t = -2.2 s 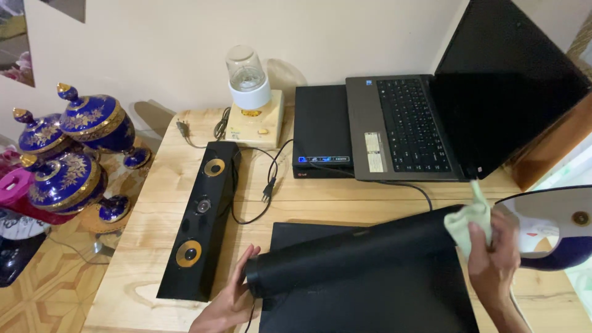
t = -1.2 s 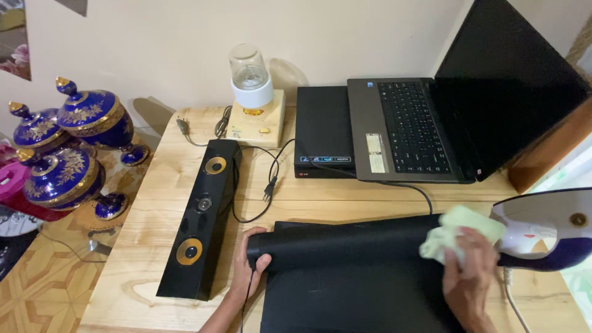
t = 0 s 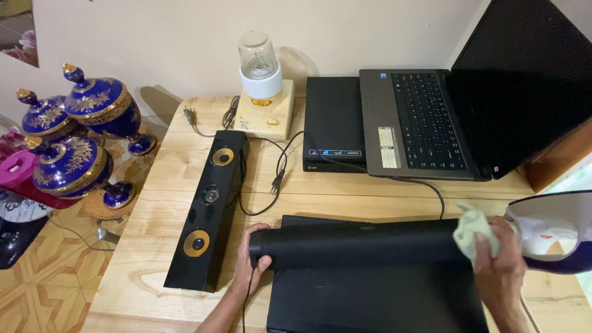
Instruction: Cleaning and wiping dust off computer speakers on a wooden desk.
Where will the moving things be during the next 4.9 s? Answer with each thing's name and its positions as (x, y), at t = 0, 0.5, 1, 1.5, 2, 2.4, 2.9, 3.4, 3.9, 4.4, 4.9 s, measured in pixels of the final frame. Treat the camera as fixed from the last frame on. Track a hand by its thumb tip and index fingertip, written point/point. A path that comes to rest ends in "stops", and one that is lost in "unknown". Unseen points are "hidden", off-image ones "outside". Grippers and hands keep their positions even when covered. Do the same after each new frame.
light green cleaning cloth: (475, 233) (437, 235) (450, 239) (426, 236) (317, 240) (456, 232) (352, 238) (247, 242) (359, 236) (486, 219) (428, 234)
left hand: (272, 256)/(265, 226) (268, 256)/(264, 225) (266, 257)/(264, 226) (264, 261)/(262, 224) (261, 267)/(255, 214) (263, 263)/(253, 214) (251, 275)/(247, 252) (222, 280)/(223, 269) (275, 252)/(255, 218) (270, 240)/(266, 225) (269, 247)/(264, 218)
right hand: (484, 235)/(488, 231) (427, 247)/(425, 229) (439, 251)/(439, 237) (418, 248)/(409, 232) (322, 256)/(308, 244) (447, 240)/(442, 223) (348, 252)/(341, 238) (241, 239)/(245, 234) (360, 251)/(353, 238) (496, 221)/(501, 219) (419, 253)/(418, 240)

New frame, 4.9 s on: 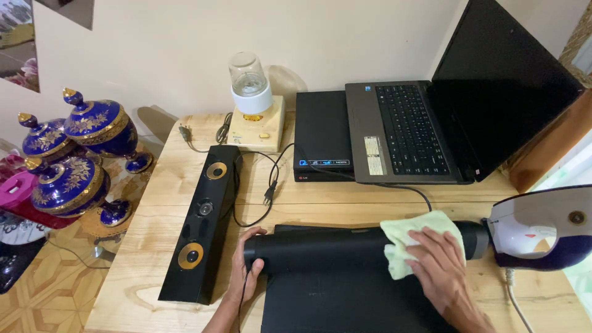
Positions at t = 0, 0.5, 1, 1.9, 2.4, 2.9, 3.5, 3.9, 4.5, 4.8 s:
light green cleaning cloth: (419, 240) (450, 229) (452, 237) (422, 249) (420, 250) (432, 249) (319, 252) (451, 248) (327, 252) (279, 250)
left hand: (263, 257)/(259, 229) (261, 259)/(257, 228) (257, 259)/(256, 225) (255, 258)/(255, 225) (254, 259)/(253, 224) (255, 259)/(256, 225) (254, 262)/(253, 222) (251, 261)/(250, 223) (251, 275)/(250, 224) (242, 281)/(246, 224)
right hand: (411, 260)/(410, 247) (455, 225)/(459, 220) (456, 237)/(462, 232) (413, 251)/(413, 236) (413, 255)/(410, 237) (425, 256)/(424, 243) (323, 264)/(317, 253) (444, 261)/(442, 248) (331, 265)/(321, 255) (289, 267)/(275, 262)

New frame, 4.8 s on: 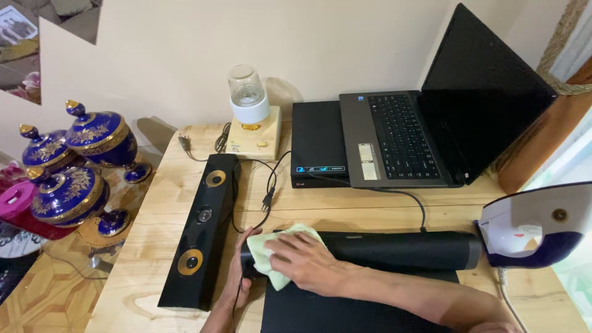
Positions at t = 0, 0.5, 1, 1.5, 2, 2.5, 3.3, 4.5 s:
light green cleaning cloth: (280, 252) (415, 253) (388, 246) (346, 248) (463, 234) (387, 244) (245, 248) (423, 246)
left hand: (245, 280)/(248, 227) (267, 269)/(253, 229) (267, 264)/(254, 229) (268, 263)/(255, 230) (268, 263)/(254, 231) (268, 267)/(250, 226) (236, 283)/(198, 264) (271, 265)/(252, 228)
right hand: (290, 268)/(276, 262) (415, 264)/(409, 249) (381, 251)/(378, 236) (350, 258)/(346, 240) (470, 236)/(477, 230) (379, 249)/(379, 234) (237, 240)/(245, 239) (416, 259)/(413, 246)

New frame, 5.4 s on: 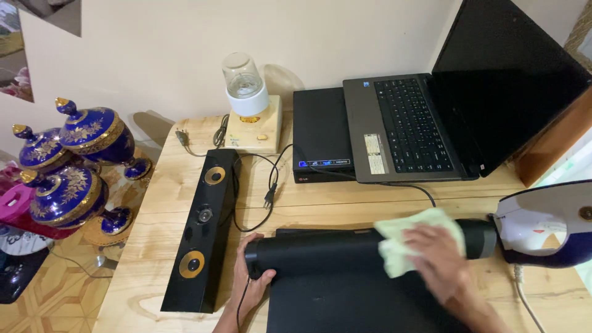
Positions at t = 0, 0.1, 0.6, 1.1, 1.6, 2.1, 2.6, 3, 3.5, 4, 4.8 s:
light green cleaning cloth: (416, 240) (391, 243) (469, 230) (477, 236) (352, 241) (312, 245) (259, 247) (276, 240) (387, 243) (438, 239) (465, 239)
left hand: (276, 270)/(254, 233) (276, 270)/(254, 233) (272, 269)/(253, 233) (260, 262)/(250, 225) (259, 261)/(248, 221) (254, 263)/(245, 242) (246, 270)/(212, 264) (242, 271)/(222, 250) (268, 264)/(248, 229) (270, 261)/(258, 233) (262, 256)/(252, 227)
right hand: (411, 259)/(407, 243) (387, 269)/(378, 253) (475, 235)/(478, 220) (491, 245)/(496, 238) (348, 248)/(342, 235) (322, 257)/(305, 246) (237, 247)/(243, 247) (247, 239)/(258, 232) (373, 266)/(376, 248) (418, 253)/(423, 244) (445, 248)/(456, 242)

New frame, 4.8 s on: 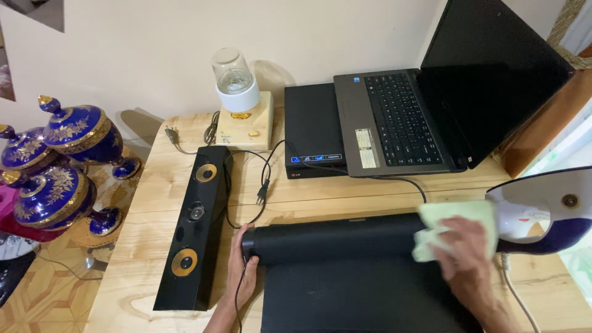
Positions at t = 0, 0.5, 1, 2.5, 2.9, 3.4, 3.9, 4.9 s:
light green cleaning cloth: (455, 229) (305, 242) (384, 236) (337, 229) (386, 227) (470, 222) (381, 225) (241, 239)
left hand: (257, 251)/(245, 223) (248, 262)/(245, 223) (263, 256)/(244, 223) (261, 253)/(245, 221) (260, 253)/(244, 222) (261, 252)/(243, 221) (259, 255)/(245, 221) (229, 269)/(213, 245)
right hand: (437, 238)/(446, 232) (300, 274)/(287, 267) (374, 263)/(369, 250) (318, 246)/(320, 235) (374, 242)/(371, 230) (473, 220)/(488, 218) (364, 240)/(366, 228) (243, 233)/(233, 221)

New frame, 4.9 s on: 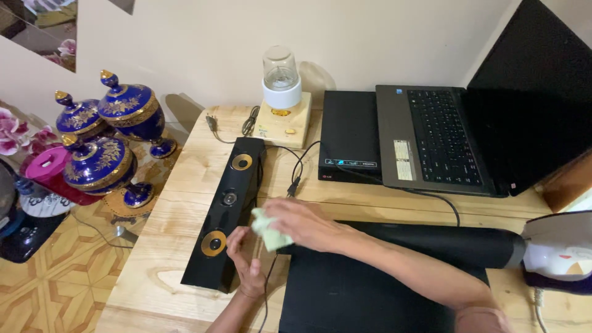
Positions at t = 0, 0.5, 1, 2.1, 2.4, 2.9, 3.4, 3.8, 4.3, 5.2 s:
light green cleaning cloth: (272, 228) (301, 224) (429, 242) (498, 240) (490, 241) (405, 237) (489, 241) (404, 239) (491, 238) (483, 238)
left hand: (257, 256)/(243, 230) (279, 256)/(249, 227) (279, 260)/(274, 212) (294, 251)/(276, 215) (292, 251)/(275, 215) (289, 250)/(273, 214) (291, 252)/(274, 216) (290, 252)/(273, 218) (291, 252)/(274, 217) (285, 248)/(270, 215)
right hand: (275, 224)/(266, 210) (279, 231)/(280, 218) (422, 254)/(421, 235) (497, 249)/(511, 243) (490, 255)/(494, 246) (401, 251)/(398, 239) (482, 254)/(487, 240) (401, 255)/(396, 245) (494, 247)/(503, 232) (485, 243)/(489, 229)

